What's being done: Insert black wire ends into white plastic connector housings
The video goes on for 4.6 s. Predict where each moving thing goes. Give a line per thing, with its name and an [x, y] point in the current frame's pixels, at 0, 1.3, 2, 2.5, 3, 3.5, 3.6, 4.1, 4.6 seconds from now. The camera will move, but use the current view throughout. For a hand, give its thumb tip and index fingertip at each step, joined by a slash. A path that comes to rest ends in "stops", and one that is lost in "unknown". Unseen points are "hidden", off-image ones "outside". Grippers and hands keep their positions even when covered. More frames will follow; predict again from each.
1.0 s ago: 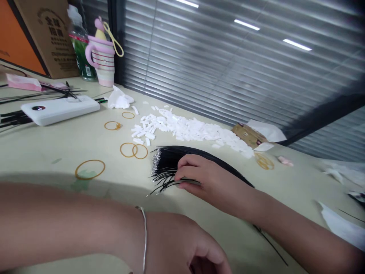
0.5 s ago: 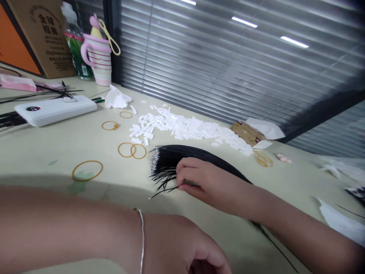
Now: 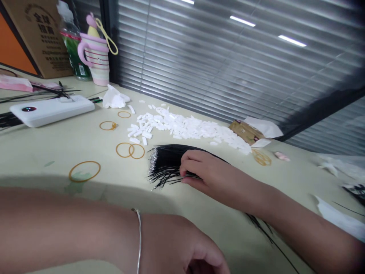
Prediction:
small bunch of black wires: [193, 176] hidden hidden [269, 231] [271, 236] [275, 243] [275, 244] [273, 246] [266, 246]
right hand: [184, 178]/[184, 183] [175, 172]/[170, 181] unknown

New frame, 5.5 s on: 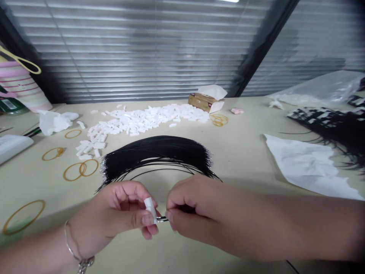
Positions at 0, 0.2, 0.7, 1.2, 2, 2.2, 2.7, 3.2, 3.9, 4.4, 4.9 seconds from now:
white plastic connector housing: [151, 209] [151, 210] [150, 209] [150, 206] [154, 221] [159, 248] [157, 257] [156, 255] [156, 255] [148, 222] [145, 202]
small bunch of black wires: [184, 211] [184, 211] [181, 213] [179, 210] [162, 230] [216, 239] [189, 232] [183, 233] [183, 229] [203, 229] [225, 215]
small bunch of black wires: hidden hidden hidden hidden hidden hidden [130, 181] [128, 183] [115, 189] [128, 111] [186, 166]
left hand: [160, 219]/[153, 217] [160, 217]/[153, 216] [159, 213]/[151, 213] [159, 193]/[158, 197] [163, 236]/[152, 228] [167, 271]/[156, 254] [159, 272]/[153, 268] outside/[152, 269] outside/[154, 259] [158, 241]/[149, 226] [155, 209]/[147, 205]
right hand: [177, 218]/[195, 231] [176, 216]/[193, 229] [170, 214]/[186, 231] [164, 217]/[181, 238] [170, 223]/[182, 239] [159, 176]/[159, 183] [137, 176]/[141, 182] [137, 176]/[136, 184] [123, 179]/[126, 189] [74, 34]/[68, 36] [173, 169]/[193, 185]

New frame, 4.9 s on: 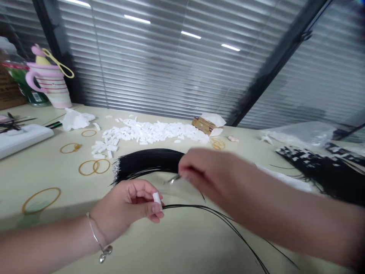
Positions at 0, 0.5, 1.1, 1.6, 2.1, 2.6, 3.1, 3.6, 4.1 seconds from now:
white plastic connector housing: [157, 201] [159, 202] [159, 206] [159, 207] [160, 209] [159, 209] [160, 209] [160, 207] [159, 205]
small bunch of black wires: [222, 218] [194, 211] [175, 209] [172, 209] [172, 213] [171, 214] [174, 217] [170, 216] [175, 215]
small bunch of black wires: [197, 175] [185, 190] [183, 193] [181, 195] [179, 198] [178, 199] [180, 200] [179, 200] [183, 199]
left hand: [167, 207]/[158, 204] [166, 209]/[162, 206] [166, 212]/[159, 211] [165, 211]/[158, 210] [166, 215]/[158, 216] [166, 215]/[160, 214] [169, 216]/[160, 217] [171, 217]/[159, 216] [173, 219]/[158, 215]
right hand: [186, 176]/[201, 191] [187, 193]/[192, 204] [178, 194]/[193, 205] [174, 197]/[190, 208] [173, 198]/[187, 213] [173, 198]/[184, 213] [173, 200]/[179, 215] [171, 203]/[178, 219] [175, 203]/[180, 219]

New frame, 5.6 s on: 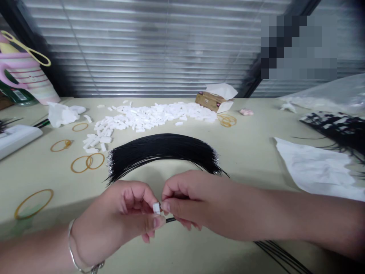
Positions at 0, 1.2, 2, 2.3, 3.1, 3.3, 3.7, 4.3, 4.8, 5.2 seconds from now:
white plastic connector housing: [157, 210] [158, 205] [154, 201] [154, 201] [154, 201] [154, 201] [154, 203] [154, 204] [153, 199] [153, 199]
small bunch of black wires: [172, 219] [168, 218] [172, 209] [173, 210] [172, 209] [173, 209] [172, 211] [167, 210] [167, 205] [169, 205]
small bunch of black wires: [178, 199] [181, 197] [159, 195] [161, 196] [162, 196] [163, 196] [163, 197] [159, 198] [159, 191] [160, 190]
left hand: [168, 226]/[157, 219] [172, 219]/[157, 218] [164, 209]/[152, 207] [164, 210]/[154, 209] [166, 209]/[154, 208] [166, 209]/[154, 209] [167, 213]/[153, 213] [166, 214]/[154, 213] [164, 205]/[151, 206] [164, 206]/[151, 207]
right hand: [169, 203]/[179, 222] [172, 201]/[175, 202] [173, 188]/[174, 204] [175, 189]/[177, 206] [206, 210]/[194, 222] [212, 212]/[186, 216] [199, 205]/[195, 222] [172, 194]/[182, 210] [179, 188]/[178, 207] [181, 189]/[181, 207]

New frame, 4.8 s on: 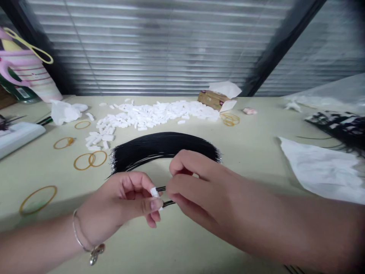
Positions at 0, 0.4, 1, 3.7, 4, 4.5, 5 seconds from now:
white plastic connector housing: [156, 196] [156, 196] [157, 198] [157, 218] [157, 221] [159, 229] [160, 229]
small bunch of black wires: [171, 202] [173, 202] [171, 206] [190, 210] [195, 210] [187, 221] [188, 221]
small bunch of black wires: [162, 189] [163, 188] [162, 191] [195, 194] [186, 188] [181, 197] [183, 197]
left hand: [168, 203]/[154, 204] [167, 203]/[154, 204] [168, 208]/[155, 208] [170, 232]/[161, 219] [171, 240]/[162, 222] [166, 248]/[162, 232] [170, 249]/[164, 232]

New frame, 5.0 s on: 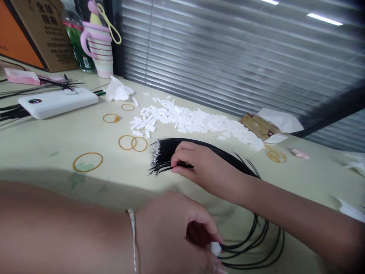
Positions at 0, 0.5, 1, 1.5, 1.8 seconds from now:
small bunch of black wires: [255, 227] [256, 227] [260, 227] [259, 233] [257, 231]
left hand: outside/[221, 255] outside/[220, 254] [228, 273]/[220, 256] outside/[219, 254] [230, 272]/[219, 254]

